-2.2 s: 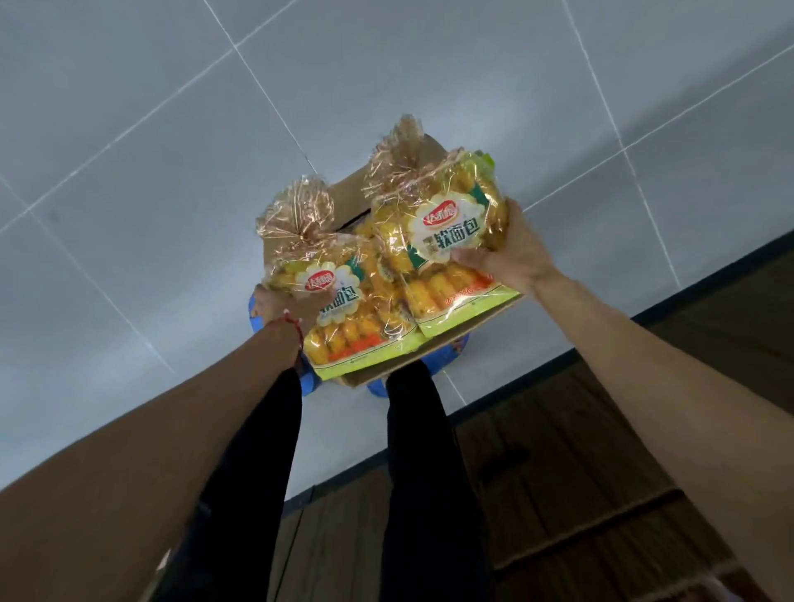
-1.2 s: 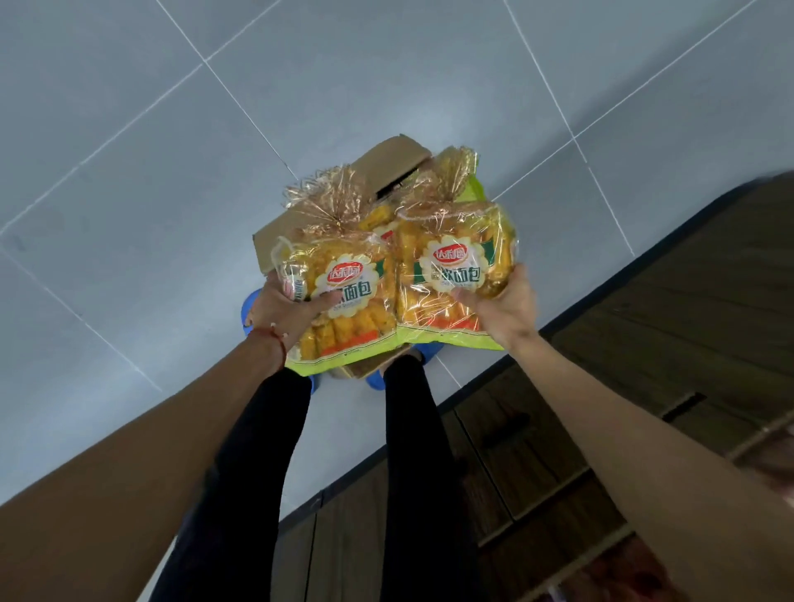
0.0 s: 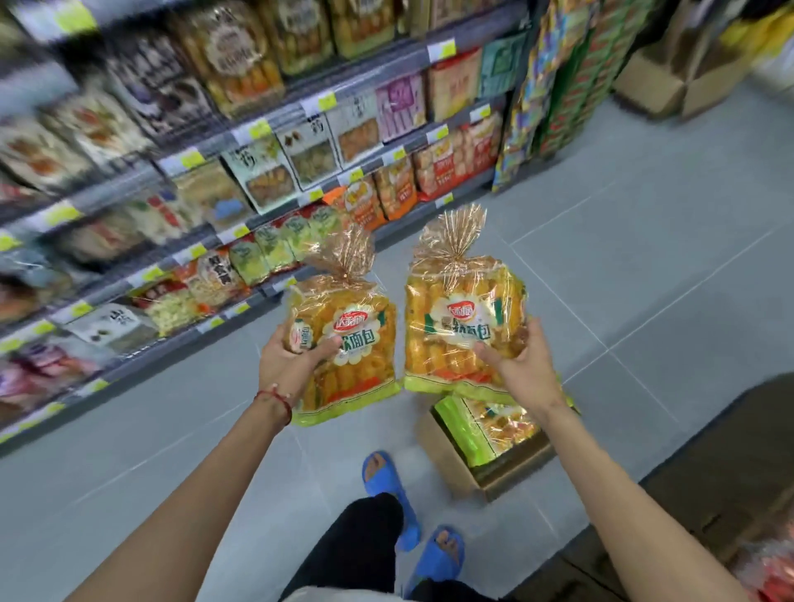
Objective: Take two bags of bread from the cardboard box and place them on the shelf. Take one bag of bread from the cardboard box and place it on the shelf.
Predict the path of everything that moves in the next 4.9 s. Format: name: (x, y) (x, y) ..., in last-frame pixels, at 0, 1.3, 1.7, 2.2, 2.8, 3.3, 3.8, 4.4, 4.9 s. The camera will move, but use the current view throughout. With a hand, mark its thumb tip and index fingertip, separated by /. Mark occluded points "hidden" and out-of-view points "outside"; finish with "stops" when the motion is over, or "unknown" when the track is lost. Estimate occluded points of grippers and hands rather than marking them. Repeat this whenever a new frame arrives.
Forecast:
tie-top bag of bread rolls: (346, 338) (306, 59) (316, 40) (306, 23) (309, 12) (309, 25) (310, 23) (300, 21) (300, 21)
tie-top bag of bread rolls: (463, 323) (388, 40) outside outside outside outside (376, 8) (368, 9) (368, 9)
left hand: (343, 341)/(318, 325) (306, 38)/(276, 62) (312, 23)/(291, 44) (293, 10)/(282, 22) outside/(281, 1) (303, 5)/(278, 24) (301, 13)/(292, 37) (319, 53)/(305, 61) (324, 95)/(327, 95)
right hand: (474, 346)/(502, 314) (399, 57)/(411, 42) (396, 13)/outside outside outside outside (386, 7)/(399, 9) (385, 45)/(390, 44) (369, 99)/(370, 91)

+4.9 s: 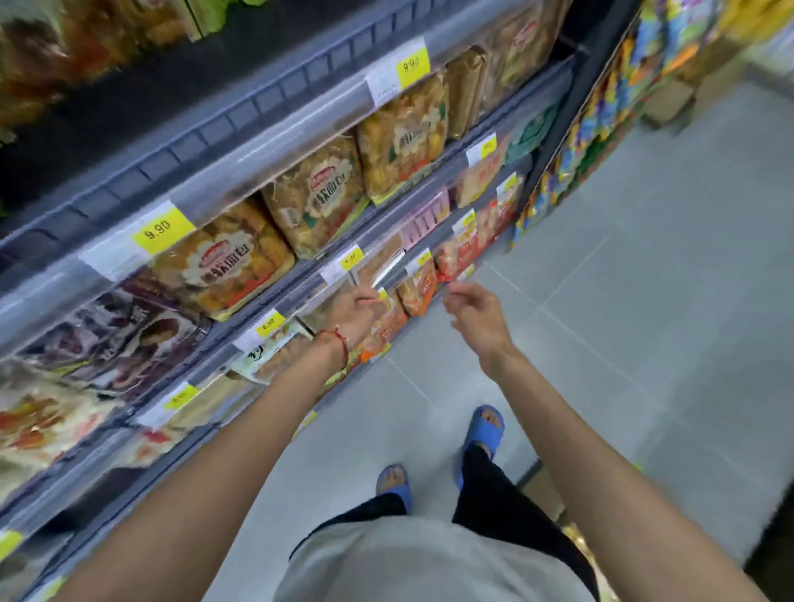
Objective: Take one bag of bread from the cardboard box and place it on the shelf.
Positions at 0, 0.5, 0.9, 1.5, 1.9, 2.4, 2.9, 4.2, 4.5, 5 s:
flat green-edged bread pack: hidden (615, 549) (615, 549) (615, 549) (615, 549) (611, 547) (597, 544) outside outside (416, 567)
left hand: (380, 310)/(381, 301) (480, 486)/(479, 473) outside outside outside (606, 599)/(586, 600) (597, 562)/(556, 572) outside outside outside
right hand: (449, 308)/(446, 293) (544, 544)/(543, 522) outside outside outside (687, 559)/(682, 535) (649, 522)/(643, 506) outside outside outside/(633, 498)

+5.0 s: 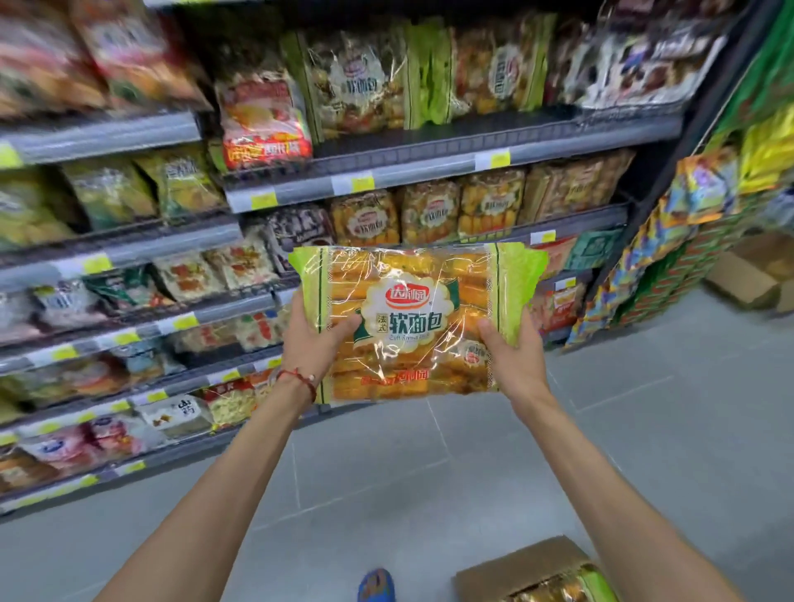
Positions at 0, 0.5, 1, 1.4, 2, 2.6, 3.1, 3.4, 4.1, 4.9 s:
flat green-edged bread pack: (412, 320) (389, 179) (392, 83) (379, 84) (375, 88) stops
left hand: (367, 311)/(320, 285) (349, 174)/(308, 146) (368, 90)/(305, 70) (358, 95)/(324, 68) (357, 94)/(310, 79) (369, 127)/(345, 108) (398, 235)/(402, 221) (439, 353)/(450, 339) outside outside
right hand: (485, 313)/(520, 296) (431, 186)/(485, 164) (430, 86)/(453, 60) (412, 92)/(430, 76) (404, 87)/(437, 80) (424, 121)/(430, 110) (434, 254)/(437, 239) (478, 389)/(483, 371) outside outside

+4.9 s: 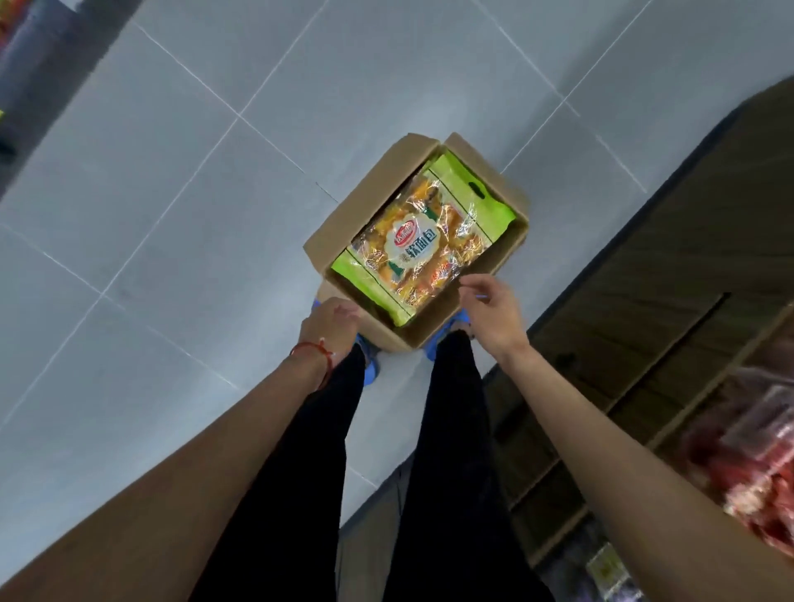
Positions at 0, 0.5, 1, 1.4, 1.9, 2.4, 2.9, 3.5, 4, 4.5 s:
flat green-edged bread pack: (419, 236) (415, 236) (411, 236) (411, 238) (406, 246) (331, 259) outside hidden hidden hidden
left hand: (352, 318)/(363, 313) (392, 280)/(362, 286) (397, 254)/(359, 275) (397, 257)/(364, 270) (375, 254)/(342, 256) (262, 252)/(222, 227) outside unknown
right hand: (465, 291)/(459, 282) (472, 224)/(482, 200) (458, 220)/(481, 187) (445, 213)/(467, 196) (445, 242)/(470, 231) (402, 271)/(441, 228) outside/(262, 26) unknown

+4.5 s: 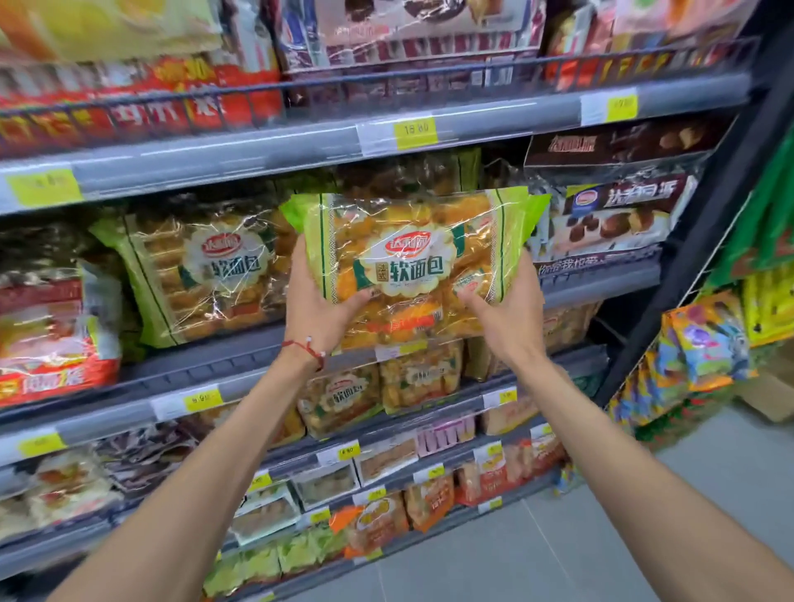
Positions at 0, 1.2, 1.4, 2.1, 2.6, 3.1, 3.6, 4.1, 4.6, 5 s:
flat green-edged bread pack: (413, 266) (423, 221) (423, 219) (402, 235) stops
left hand: (377, 288)/(307, 232) (393, 248)/(337, 218) (386, 253)/(343, 226) (422, 344)/(434, 319) outside outside outside outside outside outside
right hand: (460, 285)/(523, 245) (460, 243)/(495, 207) (470, 251)/(491, 230) (451, 372)/(454, 354) outside outside outside outside outside outside

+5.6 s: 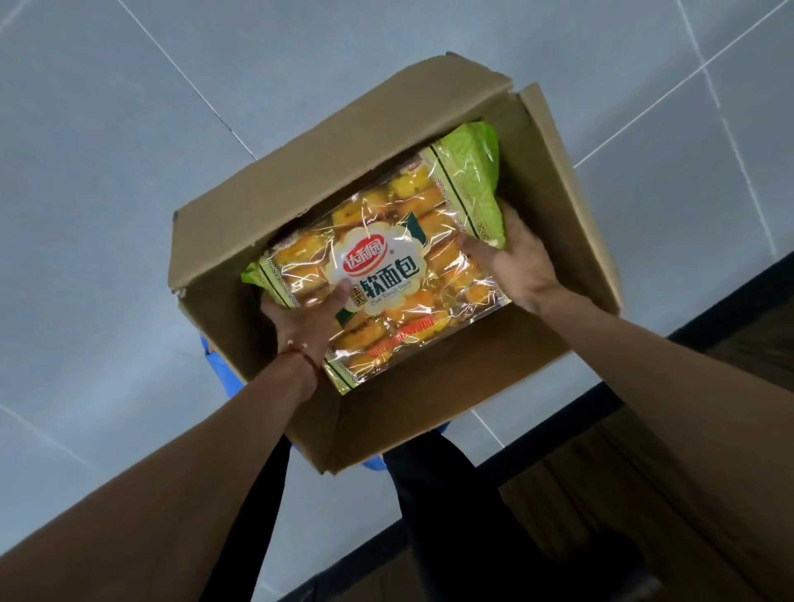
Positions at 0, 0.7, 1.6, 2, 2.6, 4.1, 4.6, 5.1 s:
flat green-edged bread pack: (382, 261) (399, 329) hidden hidden hidden hidden hidden hidden
left hand: (350, 289)/(277, 292) (305, 347)/(266, 309) unknown
right hand: (456, 226)/(492, 199) (539, 303)/(531, 274) unknown

